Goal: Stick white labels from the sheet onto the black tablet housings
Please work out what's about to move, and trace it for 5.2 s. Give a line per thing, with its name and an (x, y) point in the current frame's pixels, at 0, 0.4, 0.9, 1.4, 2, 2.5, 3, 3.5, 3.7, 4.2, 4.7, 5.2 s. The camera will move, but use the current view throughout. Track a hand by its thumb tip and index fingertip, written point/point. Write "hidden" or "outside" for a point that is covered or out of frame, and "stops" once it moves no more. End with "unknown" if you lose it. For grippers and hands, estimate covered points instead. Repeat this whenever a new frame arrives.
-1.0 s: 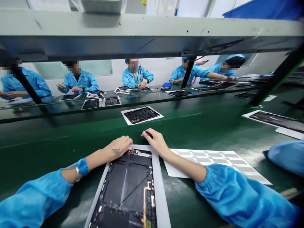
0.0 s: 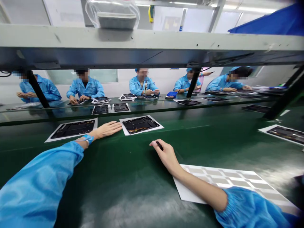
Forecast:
black tablet housing on white paper: (141, 125) (139, 125) (128, 152) (129, 185) outside stops
black tweezers: (159, 145) (158, 145) (165, 135) (201, 157) (191, 157) (188, 156) (196, 147) (142, 156) stops
small white label: hidden hidden hidden hidden hidden hidden (181, 156) (134, 174) stops
left hand: (113, 130)/(120, 128) (122, 126)/(124, 129) (114, 163)/(116, 167) unknown
right hand: (152, 141)/(150, 147) (152, 142)/(149, 144) (159, 132)/(153, 133) (194, 153)/(191, 156) (184, 154)/(185, 161) (182, 155)/(186, 162) (191, 143)/(189, 148) (136, 155)/(141, 161) (137, 155)/(145, 165) stops

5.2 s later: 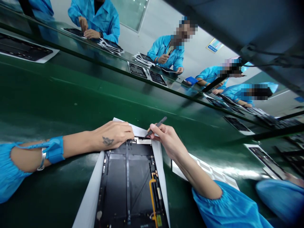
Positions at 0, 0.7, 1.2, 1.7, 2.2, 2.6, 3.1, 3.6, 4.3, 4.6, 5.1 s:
black tweezers: (156, 127) (156, 126) (157, 133) (152, 139) (156, 140) (166, 134) (165, 133) (144, 141) (144, 140) (151, 151) (148, 146)
left hand: (127, 135)/(130, 140) (127, 134)/(133, 140) (128, 135)/(133, 140) (129, 135)/(132, 140) (129, 136)/(132, 141) (128, 138)/(138, 142) (129, 138)/(140, 141) (125, 139)/(133, 141) stops
right hand: (149, 123)/(152, 136) (149, 124)/(150, 135) (151, 130)/(148, 136) (145, 138)/(141, 140) (149, 139)/(144, 141) (163, 130)/(158, 136) (161, 130)/(156, 134) (147, 139)/(143, 142) (149, 141)/(149, 144) (150, 149)/(141, 147) (145, 141)/(136, 142)

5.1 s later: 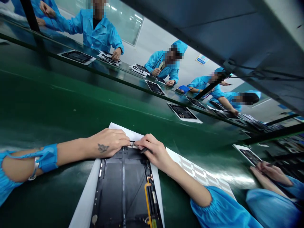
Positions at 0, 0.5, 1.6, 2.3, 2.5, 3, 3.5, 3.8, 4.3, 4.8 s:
black tablet housing on white paper: (125, 188) (125, 188) (100, 77) (90, 79) stops
black tablet housing on white paper: (183, 112) (183, 112) (183, 112) (177, 105) (174, 105) (142, 134) (129, 191) (127, 186) stops
black tweezers: (144, 150) (141, 152) (170, 132) hidden hidden hidden (236, 179) (224, 182) (212, 176) (219, 179)
left hand: (123, 144)/(129, 146) (124, 141)/(131, 145) (82, 57)/(80, 59) (124, 125)/(128, 116) (122, 125)/(127, 116) (128, 143)/(138, 142) (154, 227)/(168, 213) (185, 202)/(194, 187) (184, 201)/(192, 188) (182, 200)/(192, 189)
right hand: (141, 146)/(133, 147) (140, 147)/(132, 149) (167, 127)/(160, 127) (161, 106)/(164, 103) (157, 105)/(159, 101) (176, 143)/(163, 138) (234, 175)/(213, 169) (220, 177)/(207, 178) (208, 172)/(197, 178) (217, 173)/(204, 175)

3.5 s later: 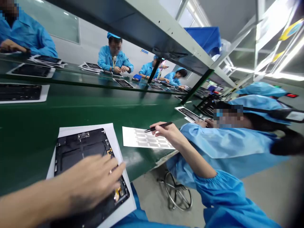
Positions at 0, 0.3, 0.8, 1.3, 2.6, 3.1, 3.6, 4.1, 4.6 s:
black tweezers: (158, 127) (156, 133) (151, 133) (153, 132) (103, 122) (102, 123) (102, 123) (105, 122) (99, 128)
left hand: (113, 186)/(124, 172) (140, 159)/(146, 147) (140, 159)/(146, 148) (140, 159)/(146, 149) (77, 138)/(86, 139) (76, 138)/(86, 140) (76, 138)/(87, 139) (76, 138)/(89, 139) (78, 139)/(89, 139)
right hand: (154, 125)/(150, 128) (152, 131)/(151, 136) (147, 131)/(146, 139) (149, 129)/(148, 135) (97, 121)/(101, 128) (96, 121)/(102, 128) (96, 121)/(100, 128) (97, 122)/(101, 128) (91, 129)/(91, 133)

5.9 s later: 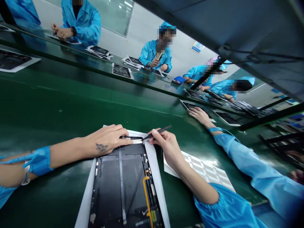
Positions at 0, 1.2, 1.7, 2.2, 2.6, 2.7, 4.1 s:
black tablet housing on white paper: (123, 185) (123, 185) (123, 185) (123, 185) (123, 185) (123, 185) (119, 107)
black tweezers: (157, 132) (133, 140) (134, 140) (143, 151) (150, 140) (148, 144) hidden
left hand: (116, 139)/(133, 143) (115, 141)/(125, 142) (116, 143)/(126, 144) (116, 142)/(126, 143) (117, 142)/(125, 144) (117, 142)/(124, 144) (99, 78)/(97, 79)
right hand: (151, 129)/(148, 135) (132, 139)/(132, 143) (141, 139)/(139, 143) (141, 150)/(133, 147) (142, 138)/(139, 143) (140, 140)/(136, 145) (167, 118)/(160, 123)

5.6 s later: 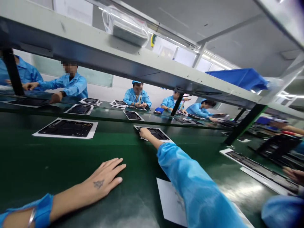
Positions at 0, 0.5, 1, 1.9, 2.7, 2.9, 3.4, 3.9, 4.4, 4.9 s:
black tablet housing on white paper: (154, 134) (117, 186) (114, 217) outside stops
black tweezers: hidden hidden (221, 204) (208, 197) (204, 196) (205, 193) (168, 173) (133, 170) stops
small white label: hidden hidden hidden hidden hidden hidden (150, 188) (122, 189) stops
left hand: (120, 177)/(125, 165) (99, 208)/(110, 216) unknown
right hand: (137, 134)/(138, 132) (143, 183)/(137, 184) (220, 200)/(206, 196) (201, 192)/(199, 198) (197, 195)/(198, 200) (198, 189)/(198, 195) (164, 170)/(160, 174) (127, 168)/(130, 175) stops

